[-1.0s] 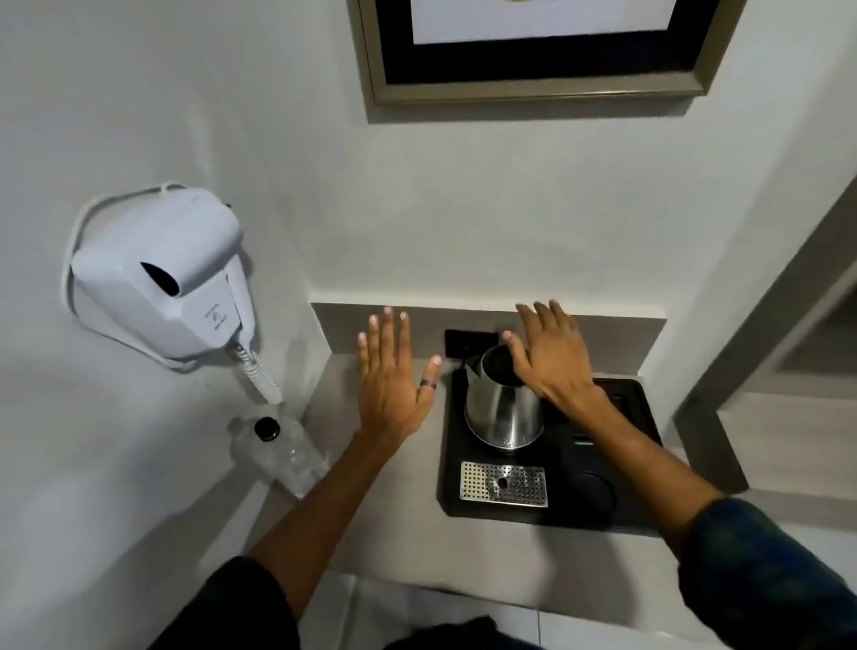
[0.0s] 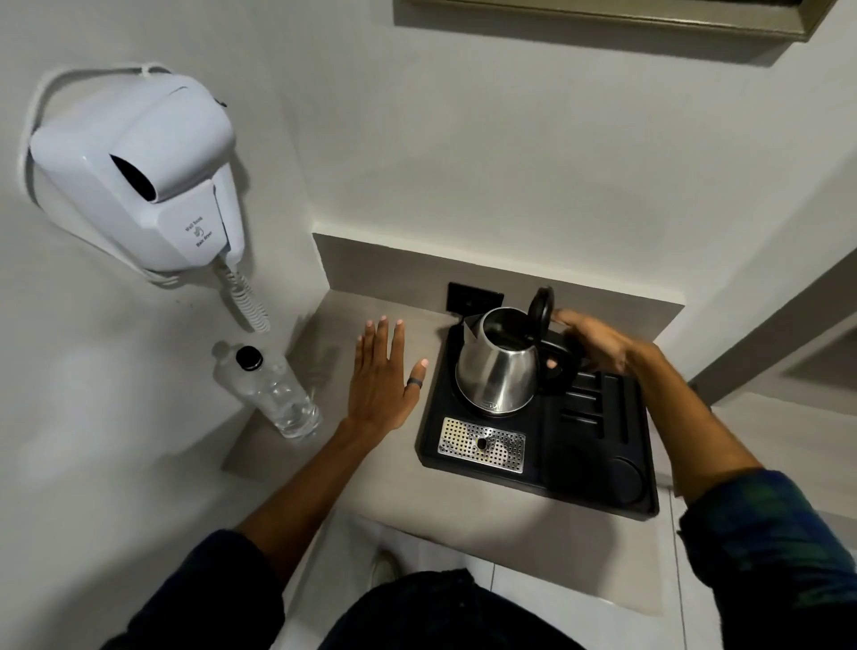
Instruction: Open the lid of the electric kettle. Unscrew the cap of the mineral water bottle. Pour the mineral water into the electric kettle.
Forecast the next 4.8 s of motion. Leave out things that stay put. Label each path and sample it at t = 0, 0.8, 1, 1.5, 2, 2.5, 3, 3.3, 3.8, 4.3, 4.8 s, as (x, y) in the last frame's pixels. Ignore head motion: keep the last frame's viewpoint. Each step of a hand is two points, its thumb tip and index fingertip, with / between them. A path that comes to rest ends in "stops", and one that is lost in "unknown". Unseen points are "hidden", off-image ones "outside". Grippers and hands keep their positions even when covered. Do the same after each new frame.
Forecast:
stainless steel electric kettle: (499, 362) (465, 353) (414, 350) (358, 368) stops
clear plastic water bottle: (273, 393) (273, 393) (273, 393) (273, 393) (273, 393) (273, 393) (265, 390) (280, 383) (268, 412) (275, 395) (276, 395)
small black bottle cap: (249, 358) (249, 358) (249, 358) (247, 357) (330, 430) (347, 463) stops
left hand: (419, 362)/(395, 324) (281, 359)/(237, 335) (252, 369)/(233, 347) (247, 366)/(238, 344) (337, 426)/(329, 419) (363, 458)/(319, 439) (318, 410)/(263, 387) (316, 382)/(273, 365) (308, 416)/(284, 381) (306, 403)/(285, 369) (309, 402)/(286, 368)
right hand: (551, 308)/(539, 338) (514, 295)/(504, 325) (449, 290)/(448, 322) (384, 324)/(389, 350) (364, 344)/(381, 301) (370, 346)/(378, 306) (369, 347)/(379, 304) stops

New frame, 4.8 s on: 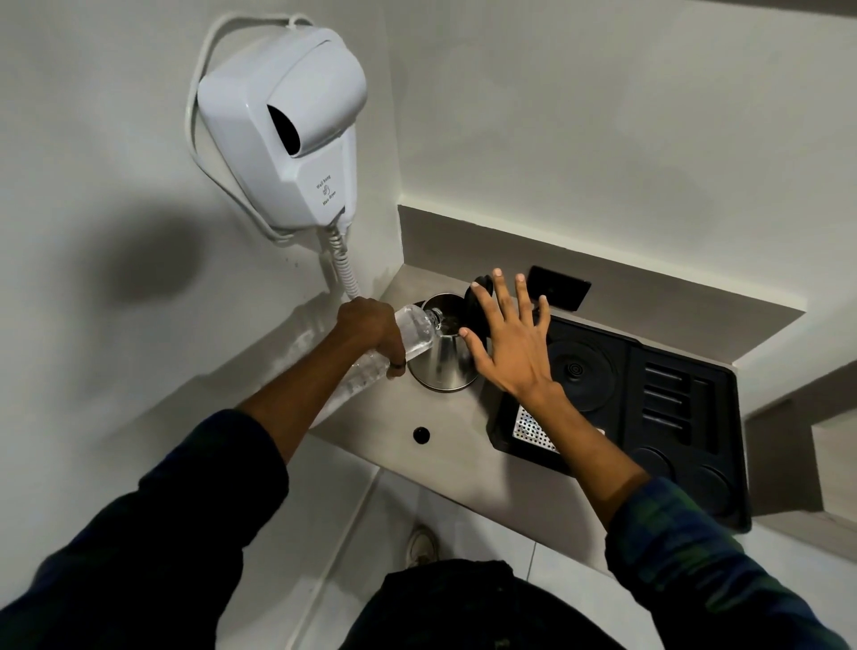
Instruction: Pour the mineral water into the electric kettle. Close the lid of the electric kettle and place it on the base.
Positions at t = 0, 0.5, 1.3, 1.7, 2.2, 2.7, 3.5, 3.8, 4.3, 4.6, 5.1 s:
stainless steel electric kettle: (445, 346) (445, 346) (438, 345) (443, 343) (443, 343) (443, 343) (443, 343) (451, 343) (537, 324) (588, 347) (600, 349)
small black bottle cap: (420, 436) (420, 436) (420, 436) (420, 436) (428, 427) (376, 318) (363, 310) stops
left hand: (401, 371)/(379, 335) (418, 364)/(389, 321) (402, 362)/(365, 331) (416, 414)/(374, 399) (432, 428)/(433, 416) (391, 321)/(372, 312) (383, 315)/(346, 288) (442, 326)/(392, 272) (496, 306)/(465, 254) (532, 327)/(512, 279) (543, 332)/(527, 287)
right hand: (466, 329)/(480, 283) (470, 323)/(477, 282) (430, 328)/(425, 297) (444, 342)/(450, 304) (471, 354)/(480, 315) (468, 353)/(480, 313) (477, 348)/(483, 314) (487, 340)/(490, 329) (590, 325)/(590, 310) (649, 353)/(652, 340) (661, 356)/(662, 335)

